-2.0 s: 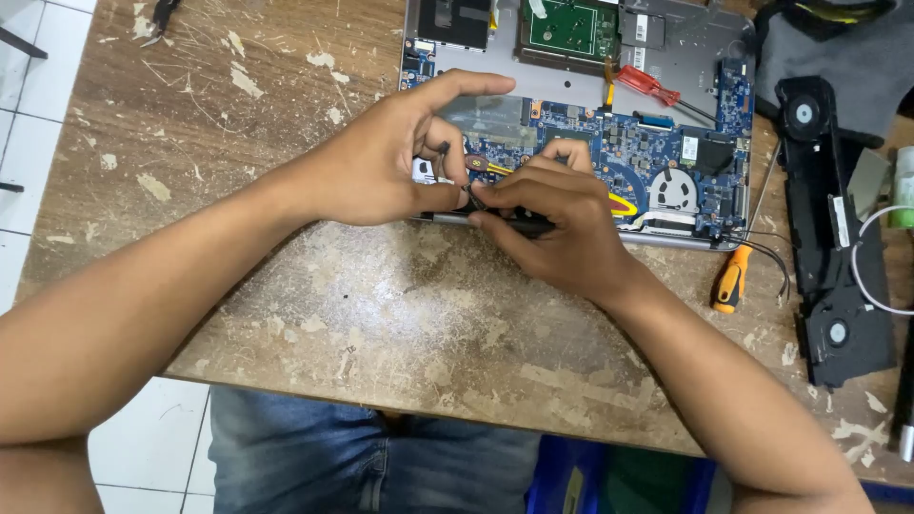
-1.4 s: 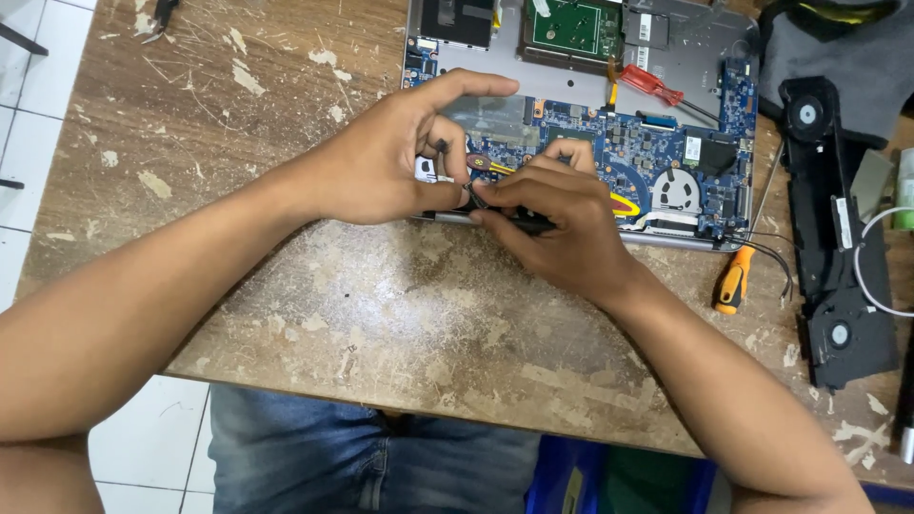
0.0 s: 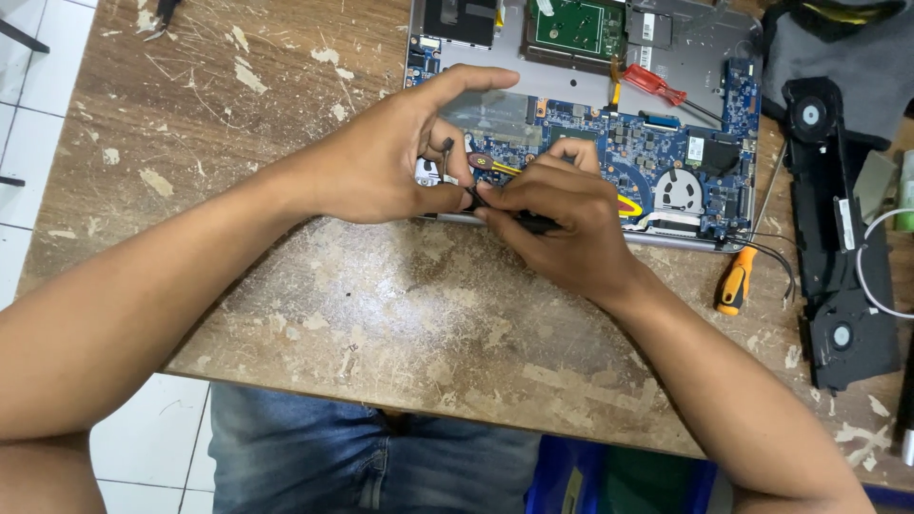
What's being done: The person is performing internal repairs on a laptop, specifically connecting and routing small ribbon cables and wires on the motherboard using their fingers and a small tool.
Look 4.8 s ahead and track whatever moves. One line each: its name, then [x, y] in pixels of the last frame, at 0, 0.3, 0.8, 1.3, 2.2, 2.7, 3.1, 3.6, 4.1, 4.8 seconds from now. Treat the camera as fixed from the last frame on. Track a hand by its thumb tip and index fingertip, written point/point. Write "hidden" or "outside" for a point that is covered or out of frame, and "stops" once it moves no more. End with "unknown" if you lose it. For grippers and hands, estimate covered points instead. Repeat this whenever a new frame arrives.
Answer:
yellow toothbrush: [561, 186] [561, 186] [561, 186] [539, 171] [496, 196] [500, 196] [500, 193] [496, 190] [490, 184] [493, 180]
right hand: [473, 212]/[481, 202] [474, 210]/[482, 203] [474, 211]/[484, 202] [509, 166]/[515, 156] [500, 193]/[501, 197] [510, 194]/[506, 201] [507, 190]/[502, 194] [501, 187]/[502, 192] [493, 185]/[495, 184] [501, 180]/[501, 177]

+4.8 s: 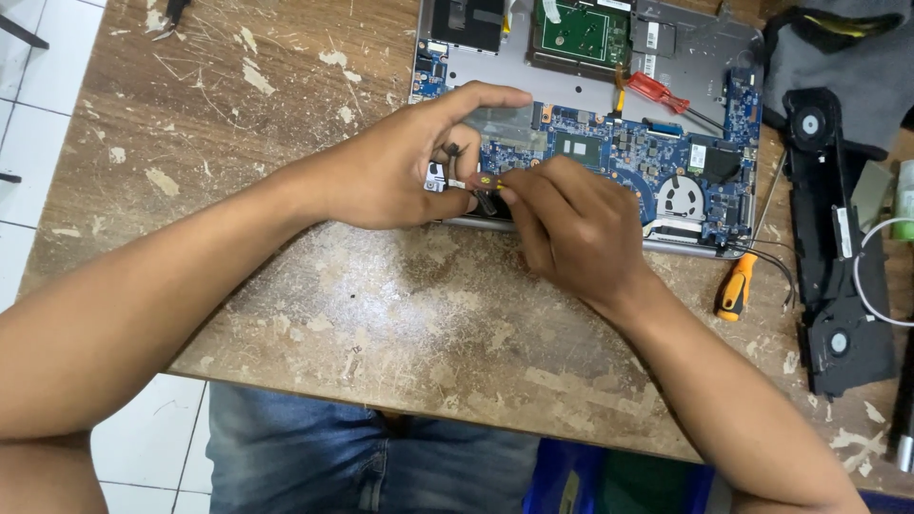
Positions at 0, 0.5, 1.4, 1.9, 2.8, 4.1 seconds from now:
yellow toothbrush: [500, 184] [507, 208] [496, 197] [502, 195] [488, 207] [485, 205]
black laptop cable with connector: [484, 201] [474, 203] [481, 216] [481, 216] [474, 221] [478, 215]
left hand: [475, 207]/[530, 104] [469, 214]/[532, 118] [471, 230]/[532, 149] [471, 235]/[532, 145] [465, 236]/[529, 123] [470, 241]/[531, 116]
right hand: [508, 184]/[508, 181] [518, 203]/[515, 209] [499, 195]/[502, 195] [518, 190]/[513, 194] [518, 191]/[498, 200] [519, 189]/[495, 198]

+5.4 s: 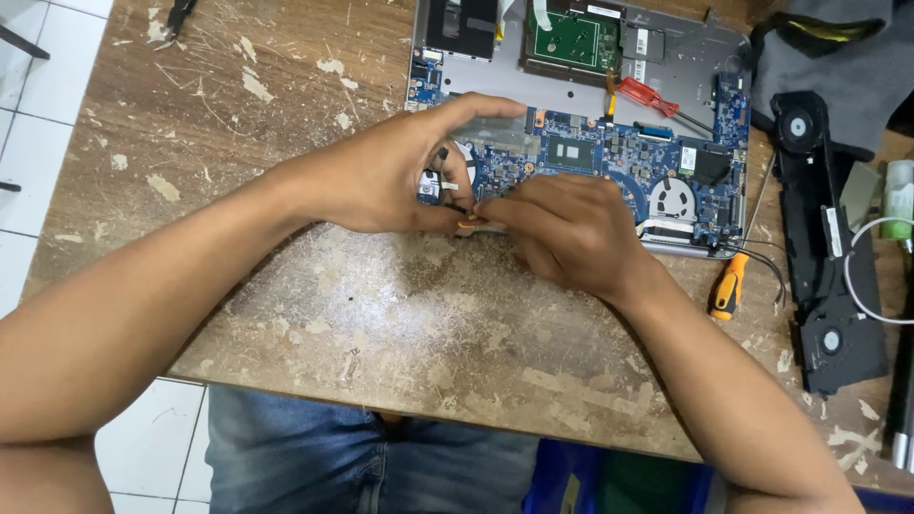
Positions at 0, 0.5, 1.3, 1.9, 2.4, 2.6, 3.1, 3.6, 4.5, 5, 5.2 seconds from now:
yellow toothbrush: [476, 223] [481, 208] [476, 214] [478, 212] [473, 218] [479, 211] [476, 217] [477, 210] [493, 203] [486, 211] [532, 209]
left hand: [462, 240]/[528, 116] [468, 240]/[529, 114] [467, 245]/[530, 113] [466, 244]/[528, 114] [465, 245]/[529, 117] [465, 245]/[531, 116] [465, 246]/[528, 115] [467, 244]/[530, 114] [460, 238]/[527, 127] [461, 233]/[530, 129] [459, 230]/[528, 138]
right hand: [505, 205]/[487, 213] [509, 197]/[491, 199] [493, 204]/[487, 207] [505, 200]/[488, 204] [496, 206]/[486, 211] [506, 199]/[489, 202] [500, 204]/[486, 210] [505, 198]/[487, 203] [504, 198]/[505, 200] [502, 200]/[498, 204] [492, 225]/[491, 227]

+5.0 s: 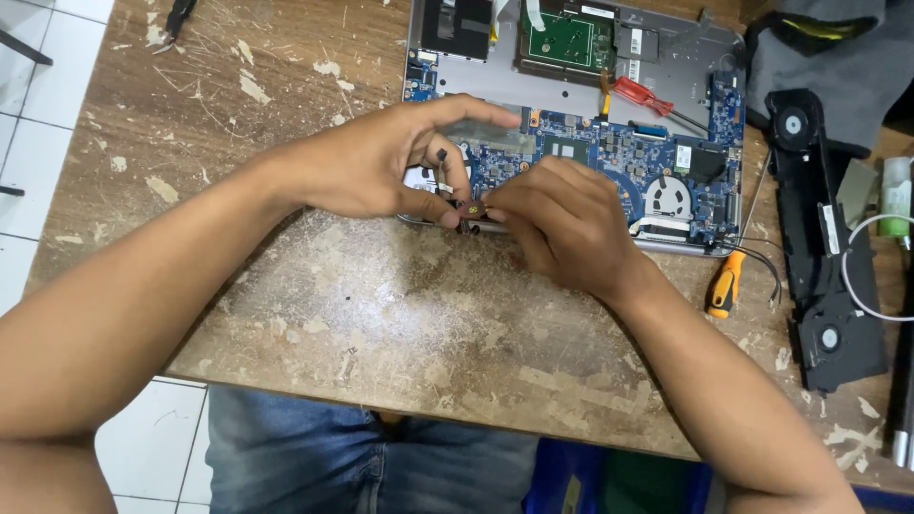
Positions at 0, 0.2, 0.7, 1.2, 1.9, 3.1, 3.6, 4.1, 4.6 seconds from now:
yellow toothbrush: [480, 210] [525, 207] [487, 225] [489, 223] [494, 213] [478, 206] [498, 170] [609, 204] [609, 204]
black laptop cable with connector: [460, 218] [461, 210] [462, 206] [465, 200] [461, 205] [464, 225] [468, 213] [472, 203] [472, 201]
left hand: [456, 232]/[523, 128] [454, 229]/[521, 136] [459, 222]/[511, 172] [463, 216]/[484, 203] [462, 223]/[496, 177] [456, 245]/[509, 167] [455, 229]/[509, 146] [457, 221]/[504, 137] [460, 224]/[511, 97]
right hand: [496, 198]/[492, 203] [486, 224]/[485, 226] [490, 224]/[495, 225] [491, 220]/[498, 224] [505, 205]/[508, 212] [493, 198]/[486, 200] [502, 176]/[506, 171] [472, 223]/[478, 197] [472, 218]/[479, 196]

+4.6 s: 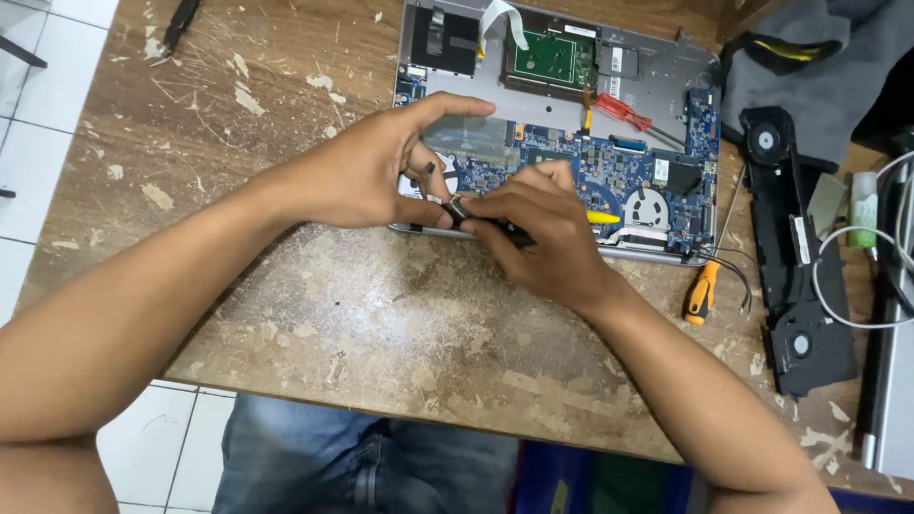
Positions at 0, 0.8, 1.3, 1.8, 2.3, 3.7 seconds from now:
black laptop cable with connector: [457, 211] [458, 208] [454, 207] [453, 205] [454, 213] [449, 194]
left hand: [445, 233]/[494, 114] [442, 228]/[488, 82] [453, 230]/[497, 132] [452, 226]/[499, 136] [451, 225]/[497, 154] [436, 211]/[480, 148]
right hand: [457, 227]/[464, 207] [456, 224]/[462, 227] [456, 226]/[461, 219] [454, 224]/[461, 219] [456, 224]/[464, 222] [452, 199]/[452, 194]

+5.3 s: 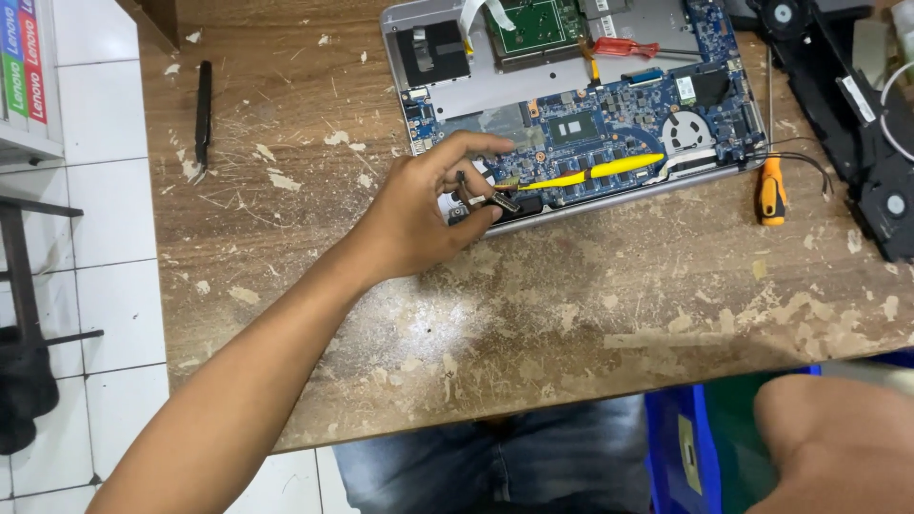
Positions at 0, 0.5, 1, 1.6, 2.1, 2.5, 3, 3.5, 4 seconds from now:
yellow toothbrush: [581, 176] [581, 176] [581, 176] [569, 168] [528, 192] [534, 195] [538, 192] [530, 198] [530, 197]
left hand: [485, 212]/[509, 147] [487, 214]/[507, 132] [493, 217]/[505, 133] [495, 216]/[506, 130] [498, 217]/[506, 129] [499, 217]/[509, 129] stops

